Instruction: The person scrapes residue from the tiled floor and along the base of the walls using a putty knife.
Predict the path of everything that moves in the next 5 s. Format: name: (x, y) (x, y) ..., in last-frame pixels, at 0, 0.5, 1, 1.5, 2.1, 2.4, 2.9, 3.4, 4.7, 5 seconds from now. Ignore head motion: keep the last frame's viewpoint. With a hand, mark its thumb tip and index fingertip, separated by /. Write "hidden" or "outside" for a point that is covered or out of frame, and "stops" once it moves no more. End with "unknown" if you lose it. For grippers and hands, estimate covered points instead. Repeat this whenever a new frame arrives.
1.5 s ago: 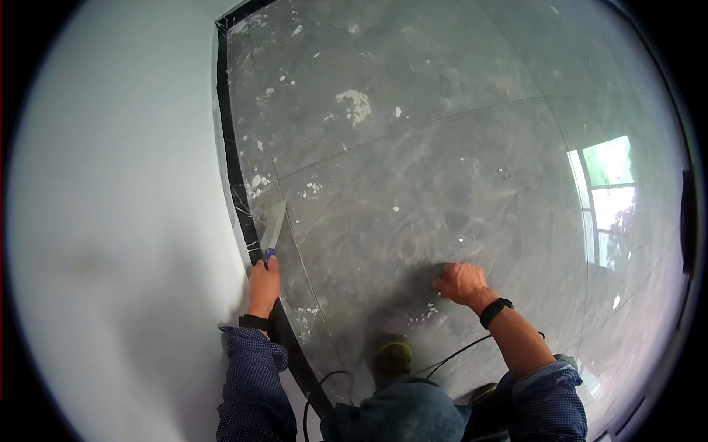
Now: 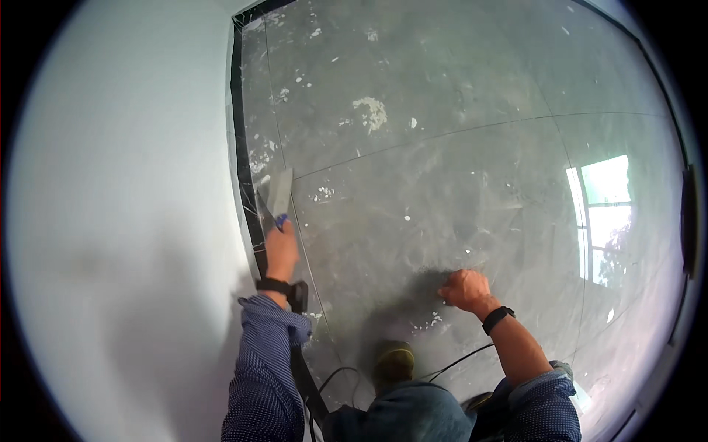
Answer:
putty knife with blue handle: (280, 204) (344, 242) (343, 182) (301, 156) (296, 146) (273, 158) (291, 165) (302, 243) (321, 349) (286, 267)
left hand: (285, 220)/(287, 236) (357, 246)/(375, 262) (331, 231)/(344, 239) (332, 322)/(327, 295) (335, 360)/(318, 338) (321, 352)/(302, 327) (311, 348)/(293, 324) (310, 360)/(293, 335) (343, 407)/(309, 379) (344, 397)/(310, 365)
right hand: (443, 291)/(452, 290) (373, 277)/(390, 265) (358, 197)/(357, 177) (321, 149)/(316, 144) (313, 129)/(309, 132) (292, 142)/(287, 142) (308, 149)/(301, 148) (325, 237)/(322, 230) (328, 366)/(343, 370) (289, 285)/(304, 291)

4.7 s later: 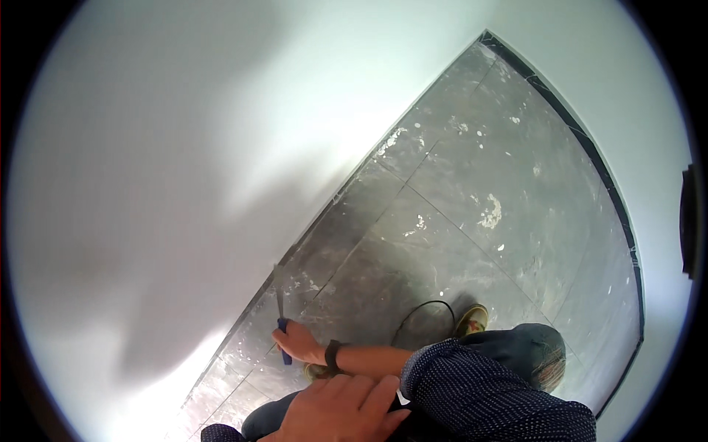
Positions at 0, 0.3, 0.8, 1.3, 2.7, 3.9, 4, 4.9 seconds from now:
putty knife with blue handle: (281, 309) (326, 228) (339, 232) (367, 172) (302, 264) (507, 293) (504, 291) (499, 228)
left hand: (400, 416)/(396, 384) (402, 407)/(402, 374) (417, 395)/(417, 364) (417, 399)/(417, 367) (434, 379)/(428, 349) (447, 384)/(449, 356) (448, 383)/(451, 355) (444, 372)/(446, 347)
right hand: (275, 329)/(281, 341) (315, 244)/(317, 258) (331, 250)/(337, 260) (354, 197)/(356, 215) (298, 284)/(307, 298) (506, 311)/(513, 293) (506, 307)/(509, 290) (507, 249)/(502, 241)

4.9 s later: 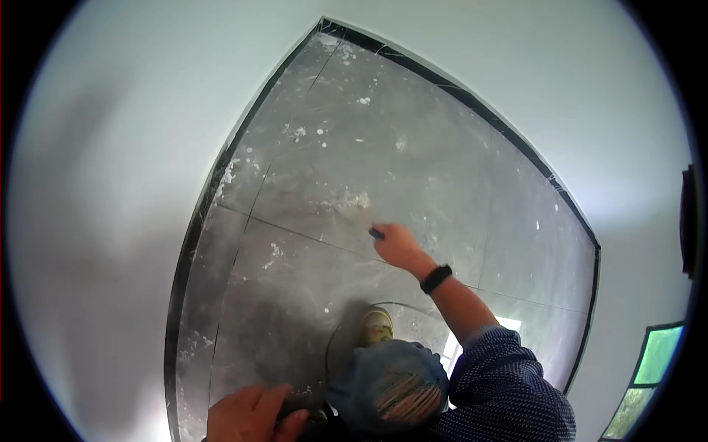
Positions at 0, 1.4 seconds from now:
putty knife with blue handle: (366, 224) (317, 203)
left hand: (299, 415)/(290, 392) (290, 412)/(276, 386)
right hand: (382, 243)/(375, 235) (333, 225)/(325, 213)

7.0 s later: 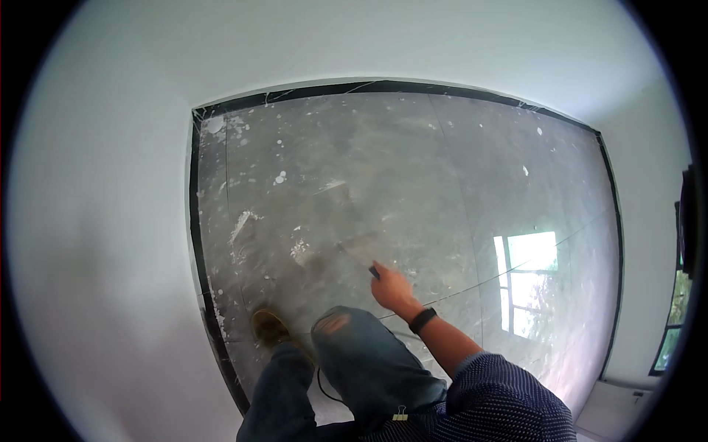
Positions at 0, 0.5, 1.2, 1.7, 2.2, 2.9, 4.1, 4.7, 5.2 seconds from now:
putty knife with blue handle: (366, 260) (383, 232) (357, 227) (293, 249) (254, 227) (270, 167) (209, 227) (211, 202) (211, 169)
right hand: (376, 280)/(374, 265) (389, 258)/(387, 244) (343, 246)/(355, 233) (290, 267)/(288, 273) (343, 250)/(345, 248) (360, 234)/(379, 231) outside unknown

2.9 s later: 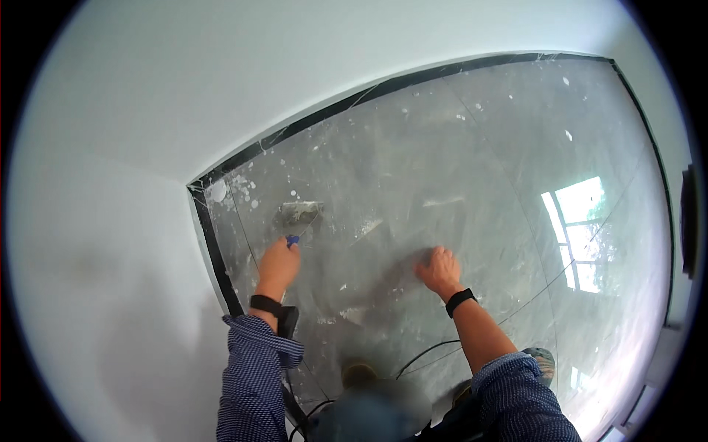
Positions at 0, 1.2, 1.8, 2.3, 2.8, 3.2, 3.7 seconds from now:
putty knife with blue handle: (297, 227) (254, 303) (248, 275) (236, 240) (236, 226) (237, 224) (257, 213)
left hand: (294, 247)/(285, 239) (256, 312)/(252, 315) (254, 289)/(246, 288) (240, 253)/(237, 259) (239, 240)/(236, 246) (237, 238)/(233, 242) (249, 232)/(239, 230)

